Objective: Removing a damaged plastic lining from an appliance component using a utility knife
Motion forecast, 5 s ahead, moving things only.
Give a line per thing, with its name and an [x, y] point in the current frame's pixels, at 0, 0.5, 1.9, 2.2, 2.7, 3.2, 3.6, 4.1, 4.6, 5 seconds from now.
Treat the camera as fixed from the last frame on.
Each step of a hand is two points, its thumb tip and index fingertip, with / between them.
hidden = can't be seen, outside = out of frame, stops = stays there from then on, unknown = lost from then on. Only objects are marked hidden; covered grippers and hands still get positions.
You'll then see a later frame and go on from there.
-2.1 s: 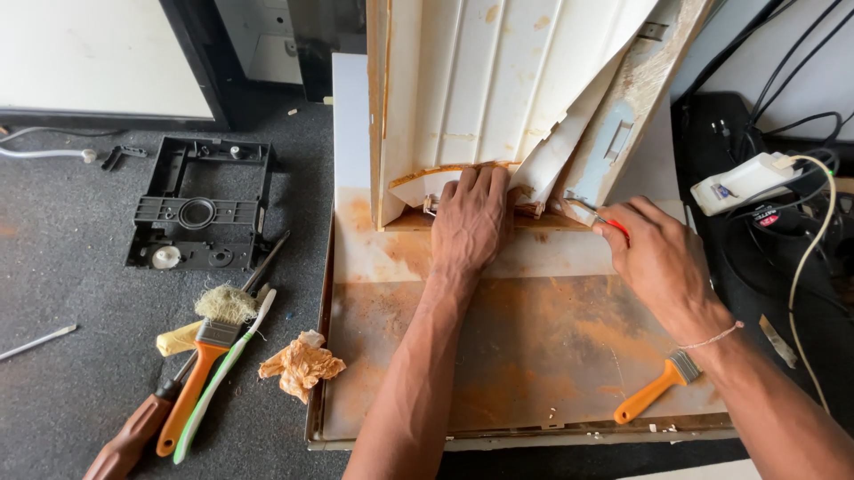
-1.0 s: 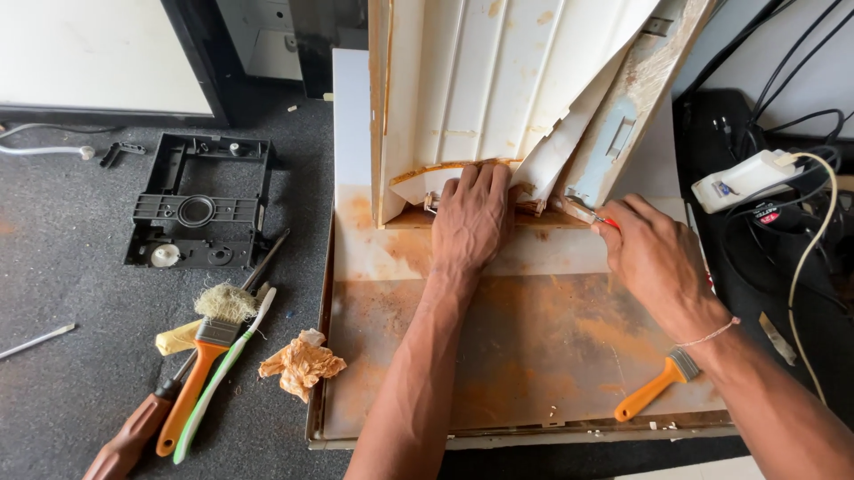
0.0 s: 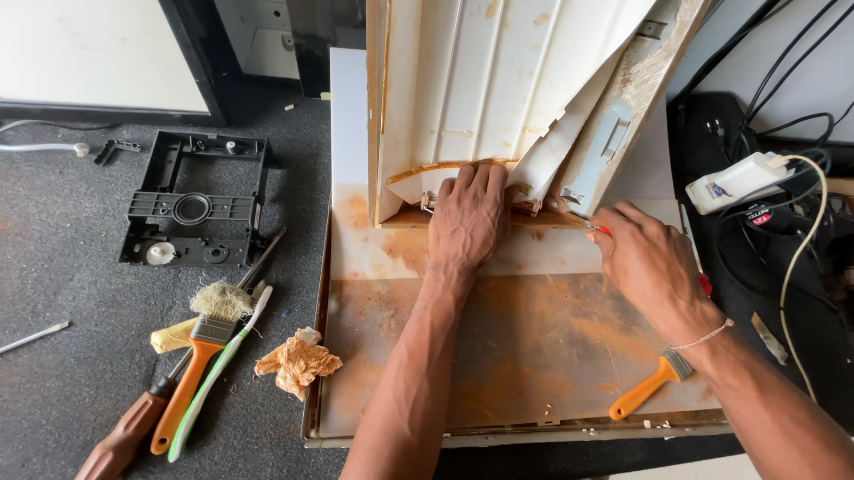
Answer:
red utility knife: [604, 231] [605, 226] [609, 222] [606, 225] [599, 228] [607, 220] [603, 221] [601, 229] [645, 247] [635, 316]
right hand: [596, 233]/[599, 232] [594, 228]/[603, 232] [598, 221]/[600, 219] [594, 223]/[596, 221] [591, 231]/[590, 226] [595, 224]/[594, 216] [589, 224]/[588, 217] [588, 230]/[588, 230] [625, 250]/[629, 226] [613, 313]/[619, 296]

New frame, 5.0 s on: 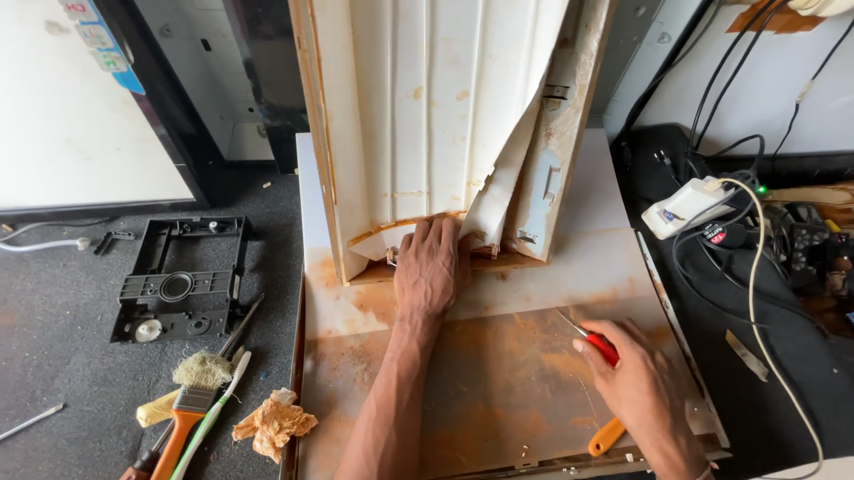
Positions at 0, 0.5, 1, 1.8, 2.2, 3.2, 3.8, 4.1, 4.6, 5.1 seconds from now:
red utility knife: [602, 347] [591, 346] [590, 349] [590, 349] [591, 350] [603, 344] [580, 273] [567, 265] [560, 263] [560, 260]
right hand: [579, 346]/[585, 328] [574, 346]/[576, 325] [571, 351]/[574, 328] [571, 348]/[574, 329] [570, 348]/[574, 327] [581, 345]/[585, 319] [556, 279]/[559, 246] [546, 274]/[552, 250] [547, 273]/[539, 255] [554, 275]/[536, 256]

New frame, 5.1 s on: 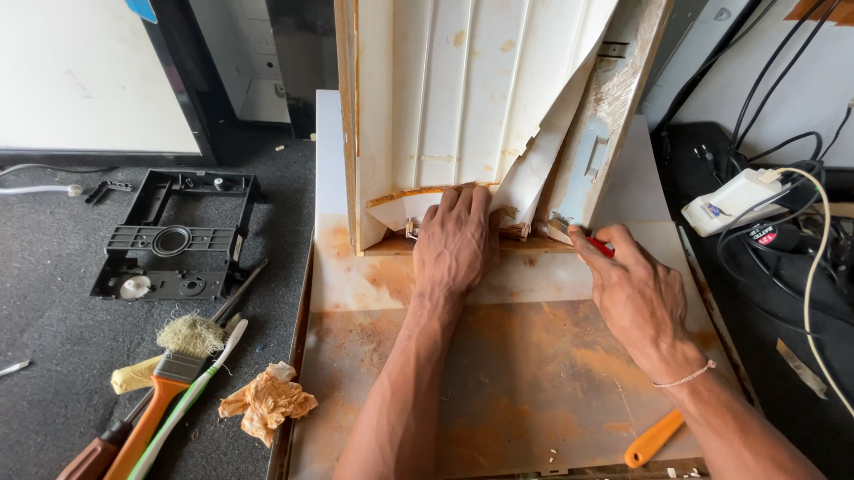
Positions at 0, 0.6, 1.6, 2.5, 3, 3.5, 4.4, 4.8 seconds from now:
red utility knife: [600, 247] [597, 247] [593, 248] [594, 245] [603, 227] [601, 227] [594, 241] [596, 240]
right hand: [593, 263]/[572, 241] [602, 279]/[576, 248] [604, 278]/[574, 244] [620, 268]/[567, 237] [618, 240]/[574, 213] [616, 245]/[571, 213] [607, 271]/[573, 241] [611, 270]/[578, 237]

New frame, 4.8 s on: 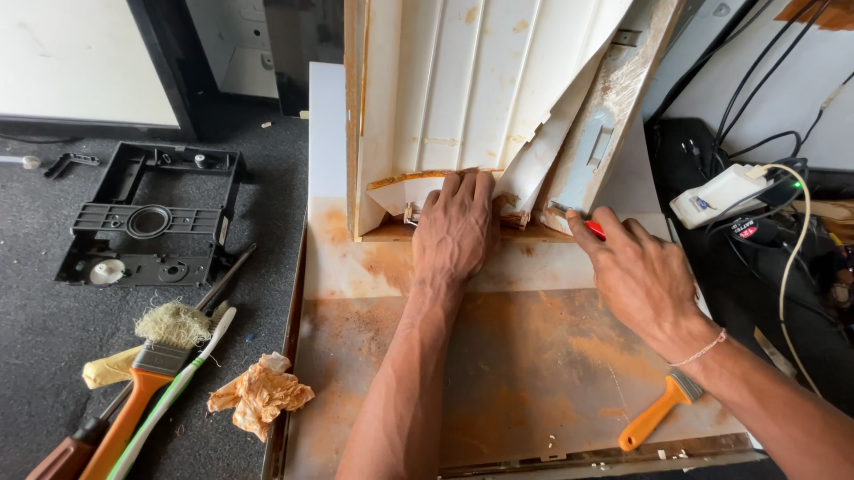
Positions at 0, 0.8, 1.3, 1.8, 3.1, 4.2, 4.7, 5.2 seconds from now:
red utility knife: [595, 228] [594, 229] [597, 227] [594, 228] [597, 237] stops
left hand: [490, 220]/[484, 197] [499, 203]/[485, 197] [499, 202]/[487, 196] [499, 204]/[486, 197] [495, 212]/[485, 198] [489, 210]/[486, 196] [484, 203]/[490, 197] [477, 205]/[485, 188]

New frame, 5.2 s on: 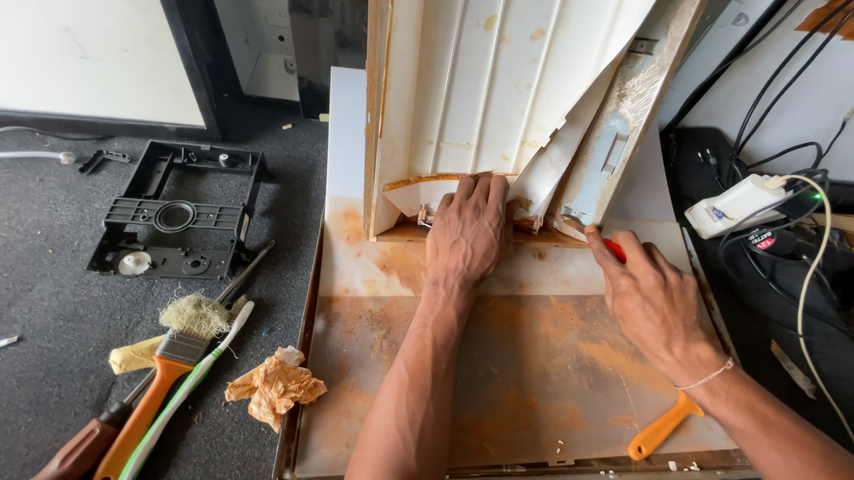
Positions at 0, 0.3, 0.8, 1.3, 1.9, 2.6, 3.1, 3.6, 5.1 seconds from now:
left hand: [490, 211]/[497, 194] [490, 212]/[498, 196] [509, 208]/[499, 200] [491, 210]/[497, 192] stops
right hand: [617, 275]/[589, 231] [622, 277]/[587, 235] [616, 275]/[590, 241] [629, 269]/[588, 230] [627, 270]/[589, 235] [633, 263]/[588, 225] [648, 265]/[600, 227] [641, 267]/[598, 228] [644, 272]/[599, 229]

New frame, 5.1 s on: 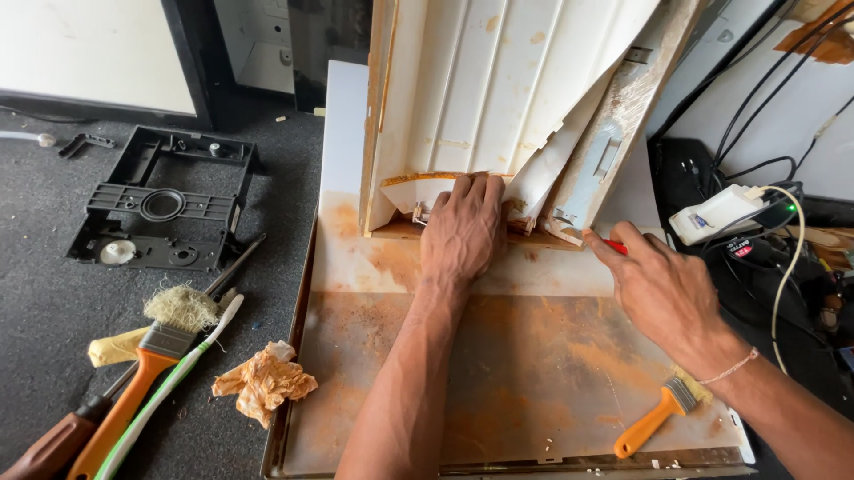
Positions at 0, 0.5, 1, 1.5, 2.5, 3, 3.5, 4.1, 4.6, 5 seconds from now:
red utility knife: [617, 247] [628, 247] [626, 247] [605, 260] [611, 267] stops
left hand: [488, 211]/[492, 198] [489, 214]/[492, 196] [488, 210]/[492, 199] [498, 216]/[497, 193] [515, 209]/[496, 202] stops
right hand: [630, 274]/[588, 231] [636, 270]/[598, 230] [620, 250]/[610, 223] [597, 266]/[595, 229] [598, 272]/[597, 236] stops

